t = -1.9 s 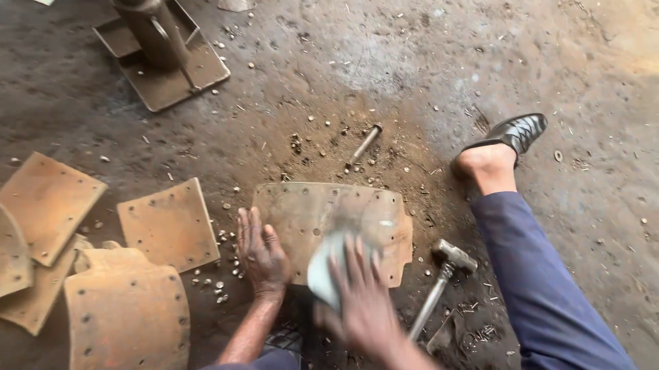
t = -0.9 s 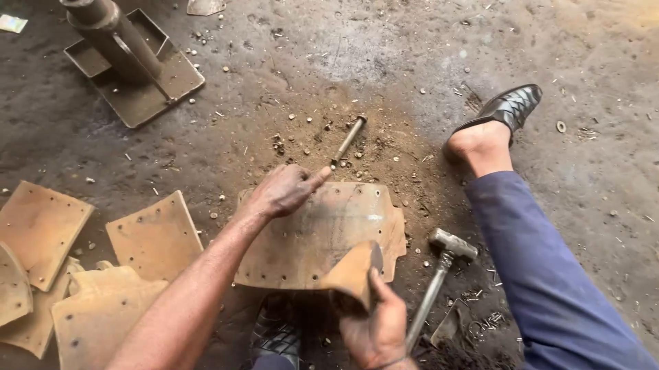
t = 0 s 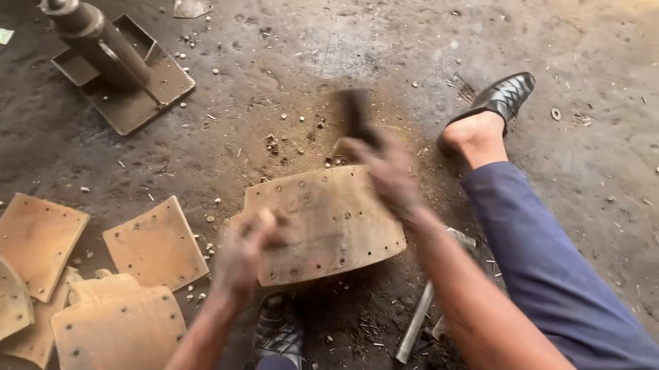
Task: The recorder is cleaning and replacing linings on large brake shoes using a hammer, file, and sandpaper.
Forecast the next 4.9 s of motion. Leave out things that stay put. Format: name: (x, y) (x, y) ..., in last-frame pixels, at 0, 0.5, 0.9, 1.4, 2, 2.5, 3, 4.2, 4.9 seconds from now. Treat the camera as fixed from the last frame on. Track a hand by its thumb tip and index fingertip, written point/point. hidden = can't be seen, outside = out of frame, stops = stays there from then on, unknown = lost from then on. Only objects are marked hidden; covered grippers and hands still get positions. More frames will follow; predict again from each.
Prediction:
curved rusty brake shoe with grey scuffs: (321, 224) (320, 221) (325, 225) (326, 224) (327, 217) (335, 221) (326, 223) (325, 223) (334, 217)
sandpaper piece, pale blue and brown: (356, 115) (352, 226) (379, 169) (327, 198) (380, 208) (386, 186) (362, 196) (361, 224) (302, 208)
left hand: (270, 221)/(285, 222) (287, 178)/(283, 181) (280, 184)/(278, 185) (277, 182)/(278, 182) (279, 183)/(279, 184) (277, 180)/(275, 184) (279, 179)/(275, 185) (280, 181)/(276, 185) (258, 178)/(281, 180)
right hand: (347, 142)/(344, 132) (329, 245)/(369, 210) (353, 187)/(386, 169) (303, 227)/(344, 179) (362, 223)/(394, 195) (388, 197)/(393, 186) (348, 211)/(382, 170) (339, 240)/(373, 198) (286, 241)/(302, 186)

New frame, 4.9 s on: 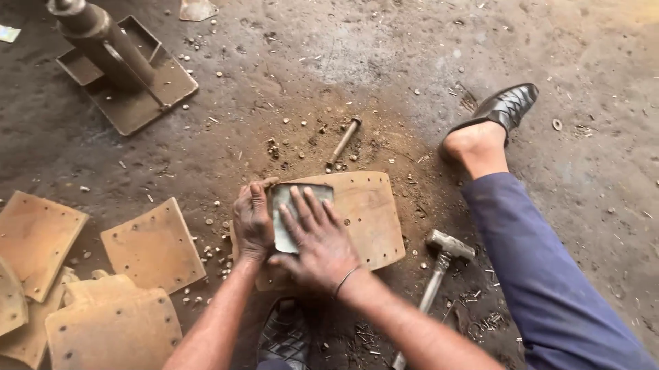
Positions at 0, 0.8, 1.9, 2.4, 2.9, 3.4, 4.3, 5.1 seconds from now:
sandpaper piece, pale blue and brown: (297, 214) (386, 229) (278, 237) (377, 265) (338, 360) stops
dark stringy rag: hidden hidden hidden hidden outside (334, 206) (376, 208) (371, 285)
left hand: (252, 183)/(275, 185) (260, 182)/(275, 187) (203, 162)/(257, 161) (228, 186)/(241, 167) (223, 193)/(234, 189) (183, 259)/(196, 242) (197, 260)/(205, 244) (324, 173)/(305, 189)
right hand: (280, 249)/(297, 192) (363, 255)/(389, 220) (261, 271)/(283, 207) (370, 292)/(387, 256) (432, 307)/(449, 312) (356, 230)/(364, 206) (347, 225)/(354, 214) (386, 246)/(355, 249)

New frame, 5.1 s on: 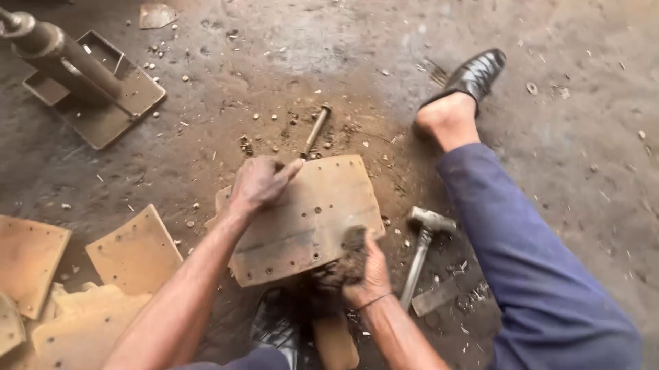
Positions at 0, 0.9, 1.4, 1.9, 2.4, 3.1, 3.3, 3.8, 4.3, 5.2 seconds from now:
curved rusty brake shoe with grey scuffs: (304, 219) (211, 242) (189, 253) (192, 246) (199, 244) (209, 248) (222, 242) (221, 229) (220, 238) (286, 281)
sandpaper piece, pale blue and brown: (335, 343) (335, 343) (334, 347) (235, 303) (232, 266) (253, 311) (230, 321) (231, 313) (231, 322) hidden
dark stringy rag: (340, 269) (438, 296) stops
left hand: (296, 167)/(281, 186) (213, 158)/(176, 145) (173, 147)/(141, 151) (198, 144)/(153, 150) (214, 158)/(164, 154) (217, 158)/(165, 163) (229, 158)/(178, 153) (217, 148)/(172, 154) (213, 145)/(177, 145) (335, 255)/(298, 222)
right hand: (366, 230)/(336, 237) (399, 280)/(414, 276) (340, 347)/(333, 325) (206, 333)/(218, 273) (229, 257)/(220, 258) (267, 329)/(226, 304) (243, 320)/(217, 305) (235, 330)/(213, 300) (215, 339)/(201, 304) (314, 254)/(296, 263)

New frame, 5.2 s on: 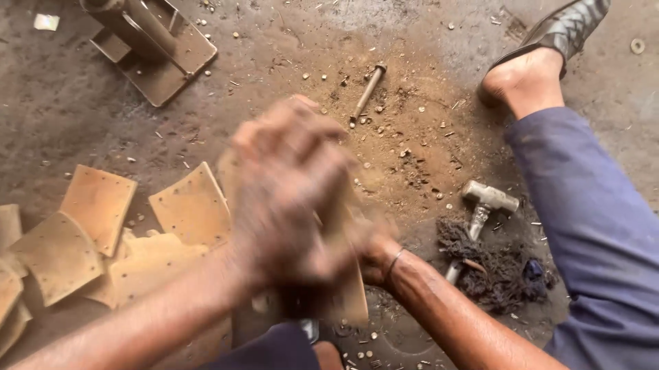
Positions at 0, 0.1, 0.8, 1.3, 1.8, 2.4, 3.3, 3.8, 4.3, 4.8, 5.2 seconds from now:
curved rusty brake shoe with grey scuffs: (324, 231) (299, 234) (299, 254) (273, 175) (288, 137) (281, 135) (283, 137) (306, 200) (314, 137) (287, 135) (293, 160)
sandpaper piece, pale blue and brown: hidden hidden (347, 283) (310, 214) (331, 232) (312, 213) (340, 238) (361, 282) (384, 331) stops
dark stringy rag: (499, 271) (499, 271) (499, 271) (499, 271) (499, 271) (499, 271) (499, 271) (425, 255) (343, 204) (327, 203) (278, 61)
left hand: (375, 203)/(338, 165) (399, 293)/(391, 240) (242, 171)/(260, 203) (235, 141)/(223, 161) (257, 58)/(232, 103) (257, 63)/(230, 105) (254, 47)/(240, 92) outside (293, 54)/(278, 97) (263, 56)/(259, 94) (259, 89)/(249, 67)
right hand: (354, 211)/(336, 218) (350, 233)/(334, 238) (312, 307)/(301, 284) (293, 205)/(286, 195) (304, 243)/(301, 233) (305, 239)/(301, 229) (362, 257)/(349, 244) (409, 255)/(459, 247) (313, 226)/(310, 207) (320, 210)/(316, 194) (323, 100)/(329, 66)

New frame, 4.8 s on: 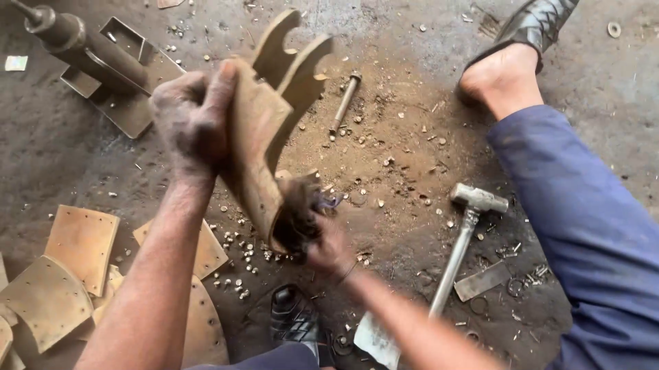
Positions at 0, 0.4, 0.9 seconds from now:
curved rusty brake shoe with grey scuffs: (257, 144) (263, 170) (271, 169)
dark stringy rag: (302, 211) (242, 67) (260, 100)
left hand: (224, 66)/(226, 105) (218, 101)/(212, 78) (232, 113)/(237, 83)
right hand: (301, 216)/(296, 200) (295, 105)/(299, 70) (263, 136)/(251, 122)

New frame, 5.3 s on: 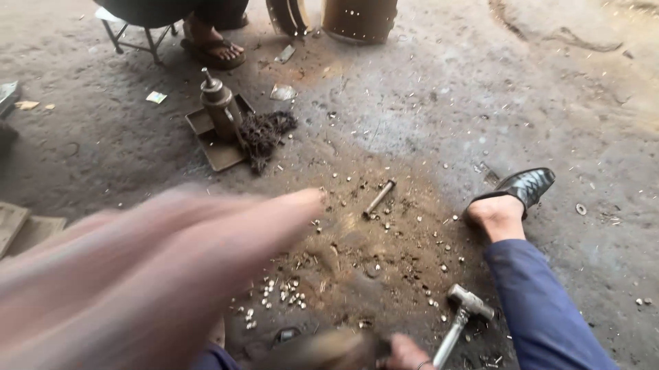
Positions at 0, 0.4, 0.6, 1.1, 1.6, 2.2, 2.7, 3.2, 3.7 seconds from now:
sandpaper piece, pale blue and brown: (335, 349) (393, 326) (407, 326) (395, 317) stops
curved orange rusty brake shoe: (359, 18) (359, 18) (359, 18) (359, 18) (267, 96) (317, 205) (323, 135) (352, 145) (354, 177)
left hand: (265, 293)/(272, 196) (293, 142)/(284, 149) (256, 114)/(252, 124) (247, 123)/(246, 129) (274, 190)/(268, 179) (360, 218)/(342, 229) (318, 248)/(333, 254) (342, 209)/(329, 205) (331, 186)/(313, 204)
right hand: (384, 358)/(388, 351) (403, 332)/(406, 324) (415, 332)/(422, 324) (410, 264)/(415, 274) (327, 138)/(325, 159) (368, 276)/(362, 280) (325, 175)/(342, 186) (367, 229)/(393, 198) (405, 238)/(397, 245)

